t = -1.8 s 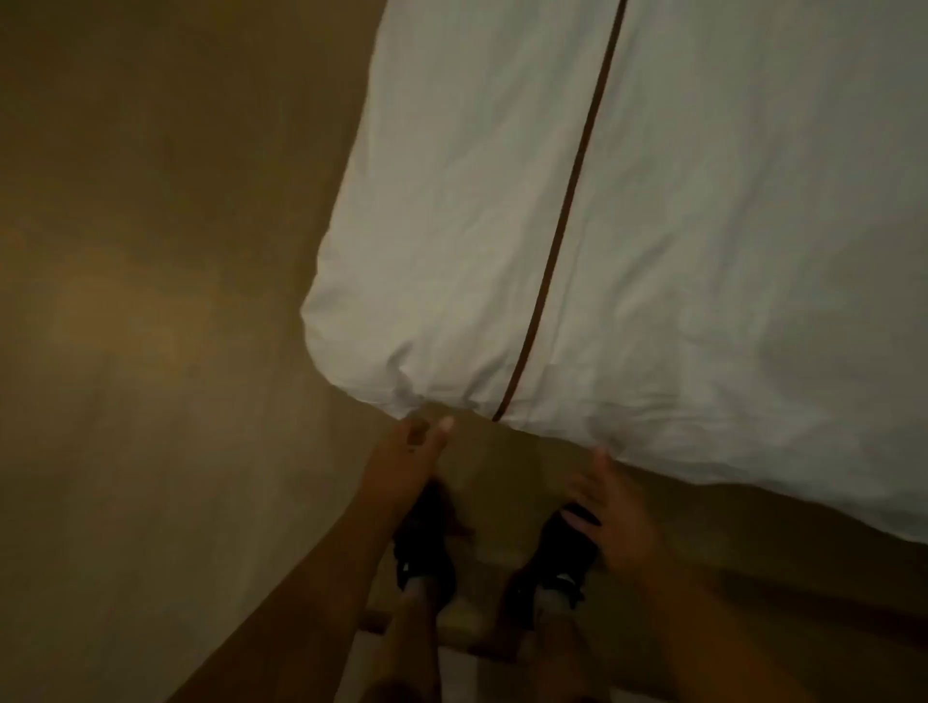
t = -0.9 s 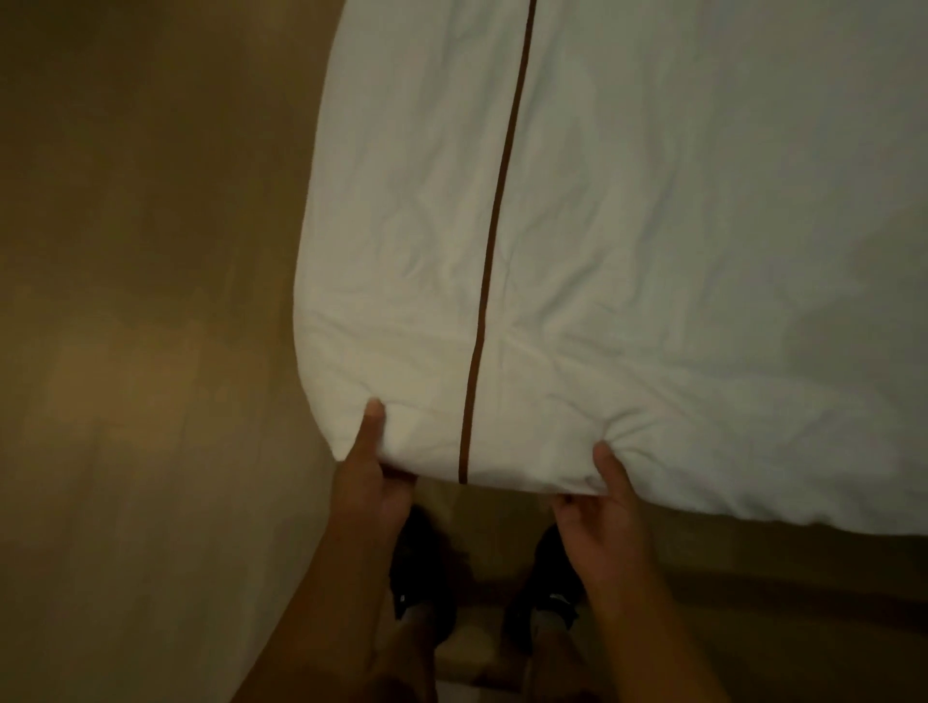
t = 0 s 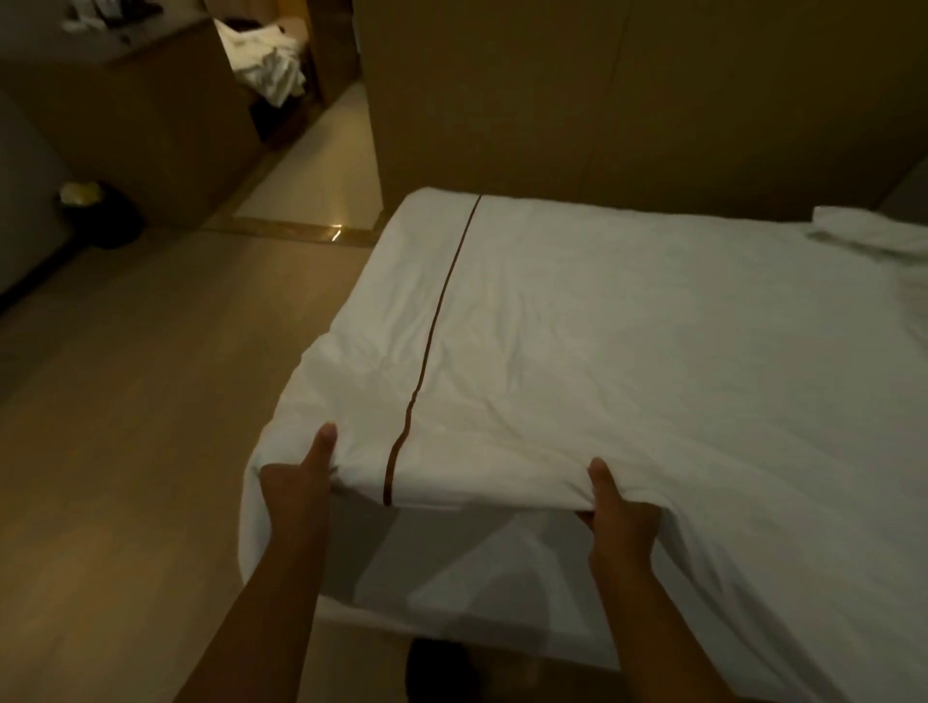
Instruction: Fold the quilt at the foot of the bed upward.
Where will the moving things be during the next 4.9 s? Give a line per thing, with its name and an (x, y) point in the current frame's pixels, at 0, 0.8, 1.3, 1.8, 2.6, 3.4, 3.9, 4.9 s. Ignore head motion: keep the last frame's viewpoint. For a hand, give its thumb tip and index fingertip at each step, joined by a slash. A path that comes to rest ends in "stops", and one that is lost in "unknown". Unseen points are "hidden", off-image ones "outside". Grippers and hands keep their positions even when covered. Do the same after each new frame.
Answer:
white quilt with a brown stripe: (667, 377) (611, 252) (562, 258) (534, 280) (636, 351) (636, 351) (636, 351) outside
left hand: (338, 419)/(306, 413) (380, 231)/(357, 259) (432, 234)/(413, 250) (454, 283)/(430, 284) (489, 280)/(465, 281) (741, 442)/(674, 406) outside outside
right hand: (593, 456)/(616, 462) (584, 248)/(597, 285) (560, 244)/(568, 274) (528, 300)/(548, 288) (546, 291)/(562, 286) (836, 491)/(853, 479) outside outside

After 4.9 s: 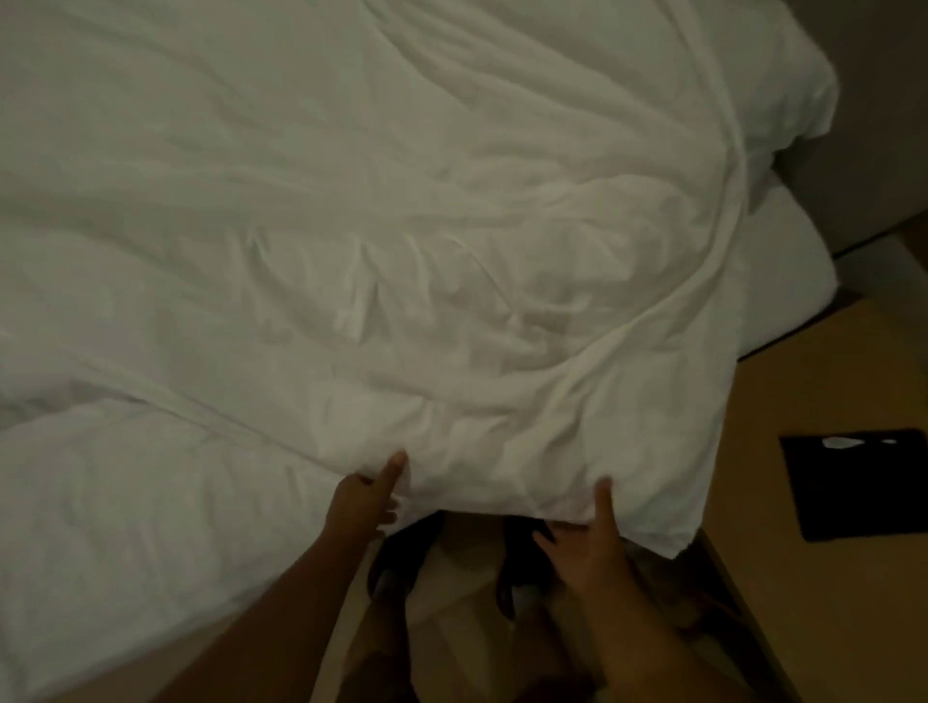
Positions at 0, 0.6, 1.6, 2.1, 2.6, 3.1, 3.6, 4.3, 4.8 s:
white quilt with a brown stripe: (392, 232) (119, 62) outside outside (166, 193) stops
left hand: (408, 444)/(401, 489) (360, 349)/(371, 333) outside outside outside outside outside outside outside
right hand: (600, 467)/(573, 477) (727, 310)/(680, 299) outside outside outside outside (253, 79)/(312, 37) (71, 279)/(148, 207) outside

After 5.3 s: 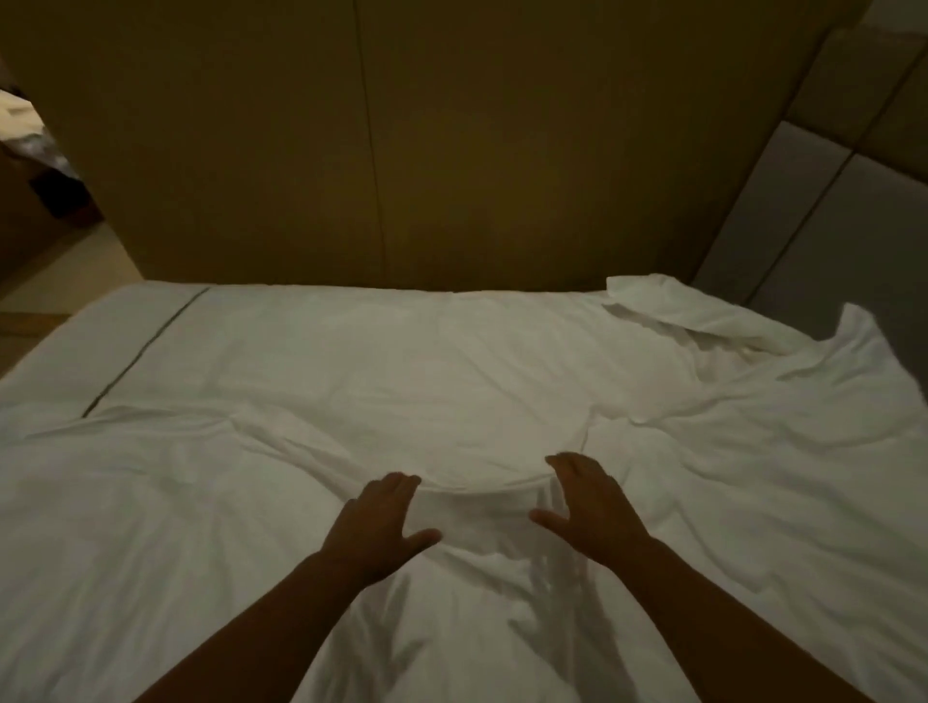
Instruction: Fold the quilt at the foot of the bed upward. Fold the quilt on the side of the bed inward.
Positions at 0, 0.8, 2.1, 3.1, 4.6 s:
white quilt with a brown stripe: (450, 486) (465, 419) (446, 401) (446, 401) (247, 463)
left hand: (443, 528)/(418, 468) (437, 420)/(408, 418) outside unknown
right hand: (523, 509)/(547, 453) (481, 418)/(503, 425) outside outside outside/(3, 395)

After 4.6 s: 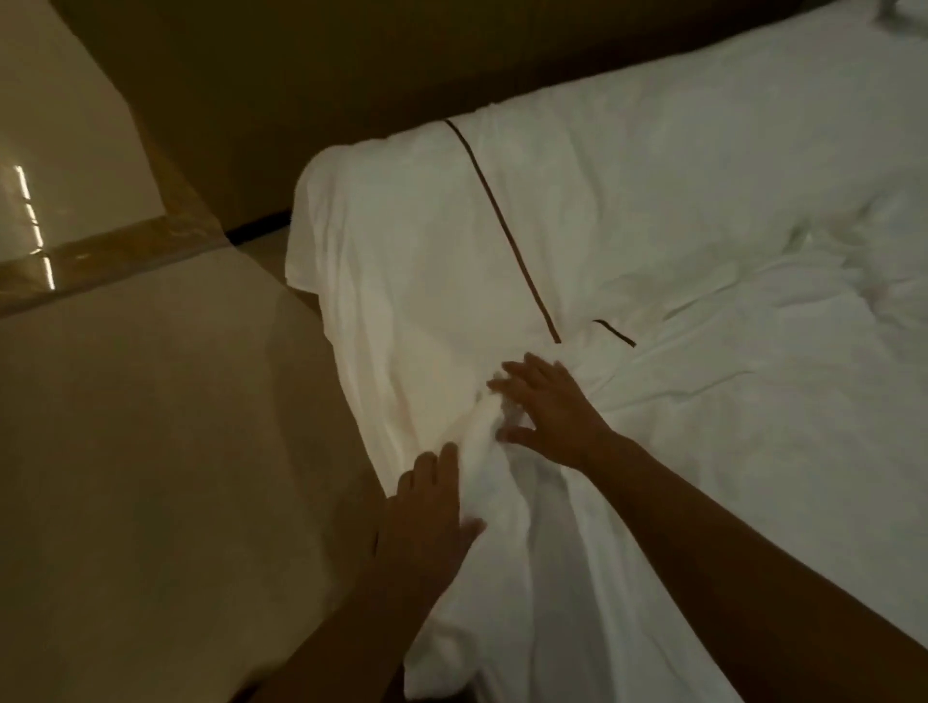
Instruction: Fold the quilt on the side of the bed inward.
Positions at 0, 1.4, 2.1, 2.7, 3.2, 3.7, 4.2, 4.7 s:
white quilt with a brown stripe: (682, 333) (614, 371) (682, 411) (700, 297) (700, 297) (700, 297) (700, 297) (492, 112)
left hand: (489, 499)/(447, 429) (432, 445)/(416, 377) (393, 495)/(380, 448) (341, 513)/(348, 454) outside/(51, 349) outside/(1, 97) (221, 52)/(242, 58) (368, 146)/(366, 165)
right hand: (495, 430)/(492, 384) (572, 702)/outside outside (445, 676)/(496, 698) (144, 508)/(249, 470) (25, 175)/(124, 163) (292, 114)/(330, 118) (371, 129)/(392, 144)

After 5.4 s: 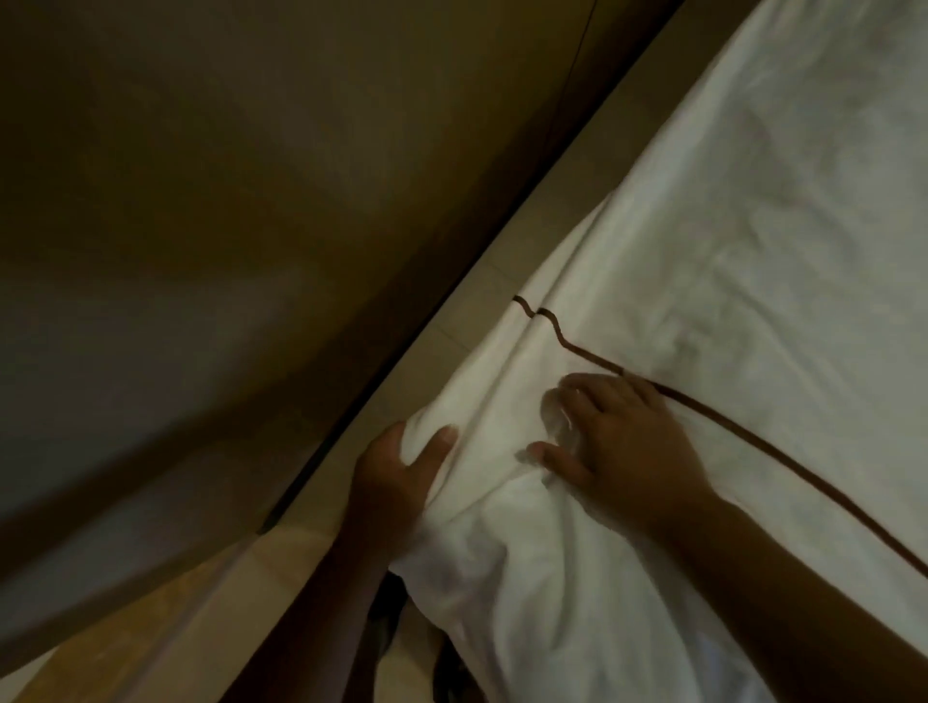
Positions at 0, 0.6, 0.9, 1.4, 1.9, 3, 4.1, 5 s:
white quilt with a brown stripe: (754, 348) hidden hidden hidden hidden outside outside outside

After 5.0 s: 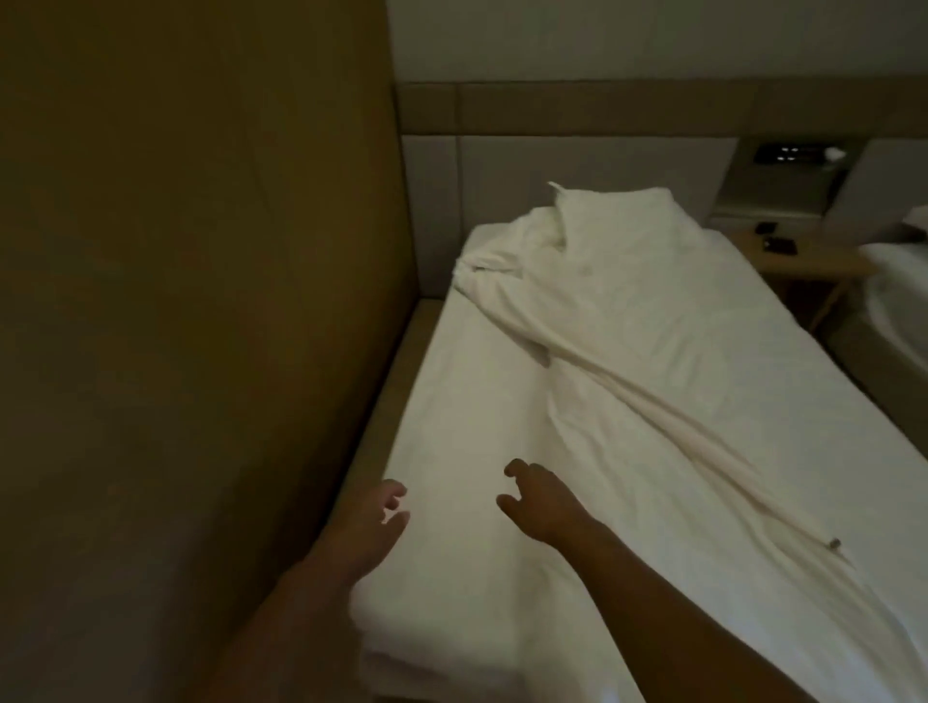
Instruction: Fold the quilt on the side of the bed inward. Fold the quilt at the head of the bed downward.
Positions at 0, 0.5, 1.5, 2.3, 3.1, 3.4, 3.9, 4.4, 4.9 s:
white quilt with a brown stripe: (667, 391) (667, 391) (667, 391) (667, 391) (518, 181) (511, 183) (525, 185) (535, 203) (536, 170)
left hand: (407, 514)/(408, 496) (182, 477)/(187, 450) (398, 243)/(400, 244) (482, 234)/(484, 237) (475, 193)/(477, 195) (465, 191)/(465, 195) (471, 186)/(473, 186) (477, 201)/(478, 209) (498, 175)/(503, 177)
right hand: (498, 493)/(508, 469) (294, 448)/(315, 425) (436, 267)/(452, 267) (507, 248)/(509, 261) (489, 173)/(486, 183) (483, 178)/(476, 188) (493, 209)/(482, 221) (490, 222)/(495, 225) (506, 194)/(514, 194)

